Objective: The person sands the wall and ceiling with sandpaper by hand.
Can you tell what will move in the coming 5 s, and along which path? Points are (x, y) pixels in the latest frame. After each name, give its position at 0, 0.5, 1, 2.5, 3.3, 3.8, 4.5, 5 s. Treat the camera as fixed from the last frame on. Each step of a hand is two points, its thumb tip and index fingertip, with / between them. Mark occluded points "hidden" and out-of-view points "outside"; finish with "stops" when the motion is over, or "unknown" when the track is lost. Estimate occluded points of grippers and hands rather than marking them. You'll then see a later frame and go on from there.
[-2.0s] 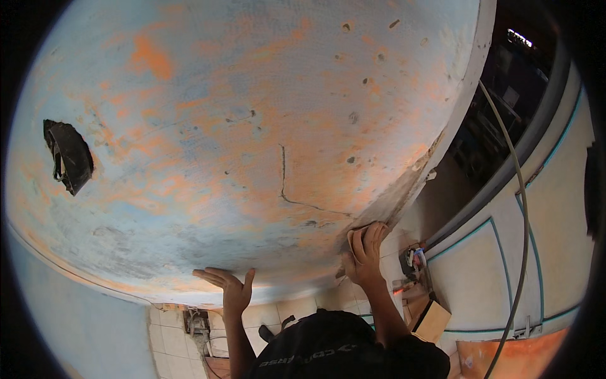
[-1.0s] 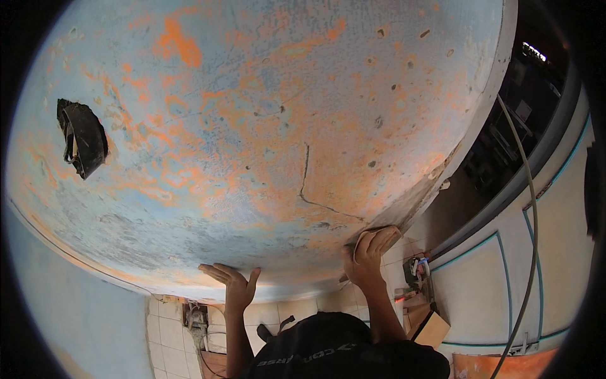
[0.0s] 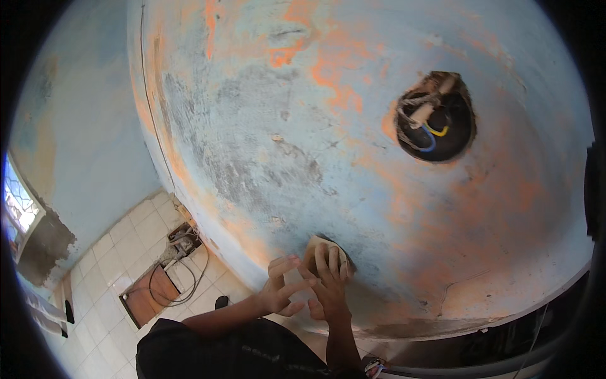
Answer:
folded tan sandpaper: (328, 255) (315, 246) (313, 250) (246, 125) (244, 67) (229, 38) (231, 108) (233, 156)
left hand: (307, 298)/(311, 281) (296, 273)/(299, 261) (301, 275)/(301, 255) (254, 146)/(238, 104) (237, 97)/(243, 58) (233, 65)/(227, 36) (224, 123)/(219, 90) (230, 176)/(226, 143)
right hand: (303, 293)/(303, 261) (309, 279)/(302, 270) (345, 287)/(313, 287) (379, 306)/(394, 309) (386, 306)/(397, 309) (384, 301)/(420, 312) unknown

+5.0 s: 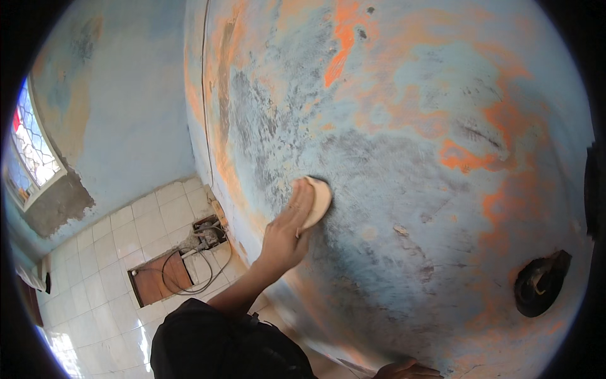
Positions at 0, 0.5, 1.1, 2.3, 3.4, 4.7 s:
folded tan sandpaper: (314, 201) (240, 196) (243, 183) (240, 120) (223, 118) (401, 306)
left hand: (304, 221)/(310, 187) (245, 195)/(247, 204) (249, 187)/(248, 182) (244, 136)/(237, 117) (226, 127)/(222, 118) (382, 322)/(408, 300)

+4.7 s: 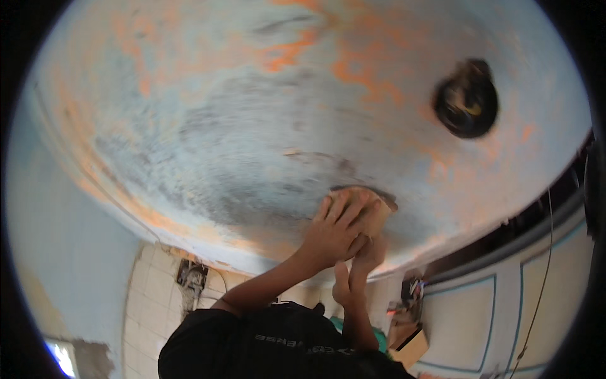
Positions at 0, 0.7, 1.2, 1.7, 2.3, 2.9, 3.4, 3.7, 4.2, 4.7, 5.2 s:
folded tan sandpaper: (365, 208) (359, 218) (436, 245) (450, 239) (443, 241) (425, 249) (428, 247) (455, 234) (449, 236) (451, 233) (434, 238)
left hand: (363, 232)/(367, 200) (345, 245)/(355, 225) (292, 219)/(255, 196) (289, 219)/(256, 199) (290, 219)/(257, 201) unknown
right hand: (348, 260)/(377, 230) (381, 234)/(383, 226) (446, 249)/(447, 246) (442, 231)/(452, 239) (444, 237)/(450, 242) (425, 243)/(442, 247) (429, 237)/(445, 244) (458, 226)/(470, 235) (451, 225)/(458, 238) (455, 224)/(460, 237) (431, 232)/(445, 243)

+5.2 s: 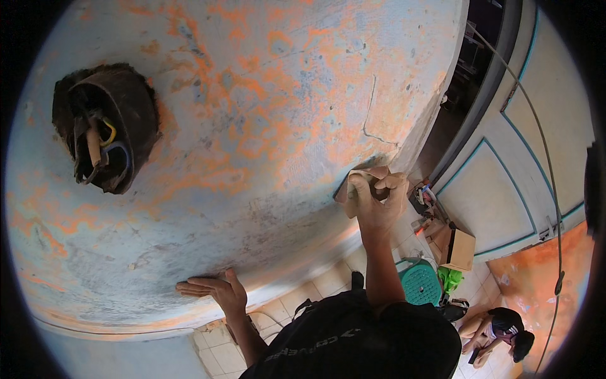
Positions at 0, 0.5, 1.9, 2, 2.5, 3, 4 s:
folded tan sandpaper: (361, 187) (370, 177) (412, 85) (386, 109) (355, 159) (336, 217) (298, 214)
left hand: (230, 270)/(187, 280) (230, 269)/(187, 280) (223, 273)/(183, 284) (225, 273)/(185, 284) (229, 272)/(187, 283) (243, 273)/(210, 279) (216, 298)/(187, 300)
right hand: (354, 181)/(378, 182) (331, 202)/(359, 176) (351, 107)/(369, 58) (354, 132)/(360, 85) (324, 186)/(333, 147) (323, 230)/(315, 219) (283, 236)/(275, 207)

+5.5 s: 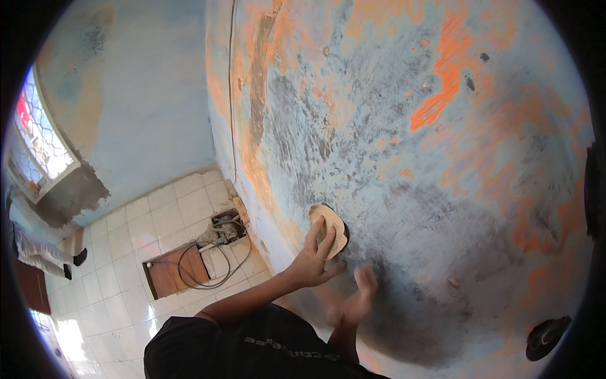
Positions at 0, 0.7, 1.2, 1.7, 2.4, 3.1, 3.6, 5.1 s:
folded tan sandpaper: (328, 230) (402, 195) (347, 185) (307, 223) (293, 195) (280, 167) (275, 173) (259, 139)
left hand: (343, 264)/(334, 228) (401, 229)/(430, 213) (360, 211)/(364, 181) (325, 241)/(316, 219) unknown
right hand: (334, 304)/(368, 272) (346, 311)/(357, 306) (344, 304)/(349, 299) (361, 309)/(381, 295) (352, 300)/(364, 292) (351, 275)/(365, 268) (355, 269)/(368, 265) (355, 268)/(367, 267)

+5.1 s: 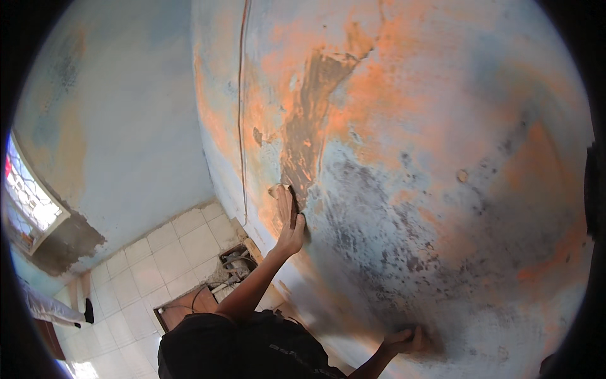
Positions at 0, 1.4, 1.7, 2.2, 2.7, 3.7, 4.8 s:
folded tan sandpaper: (283, 200) (392, 280) (386, 284) (367, 288) (356, 259) (432, 250) (460, 117)
left hand: (302, 217)/(296, 202) (403, 297)/(403, 275) (399, 296)/(396, 274) (381, 300)/(375, 280) (372, 275)/(365, 249) (417, 275)/(441, 278) (479, 232)/(494, 218)
right hand: (411, 330)/(420, 326) (455, 378)/(470, 377) stops

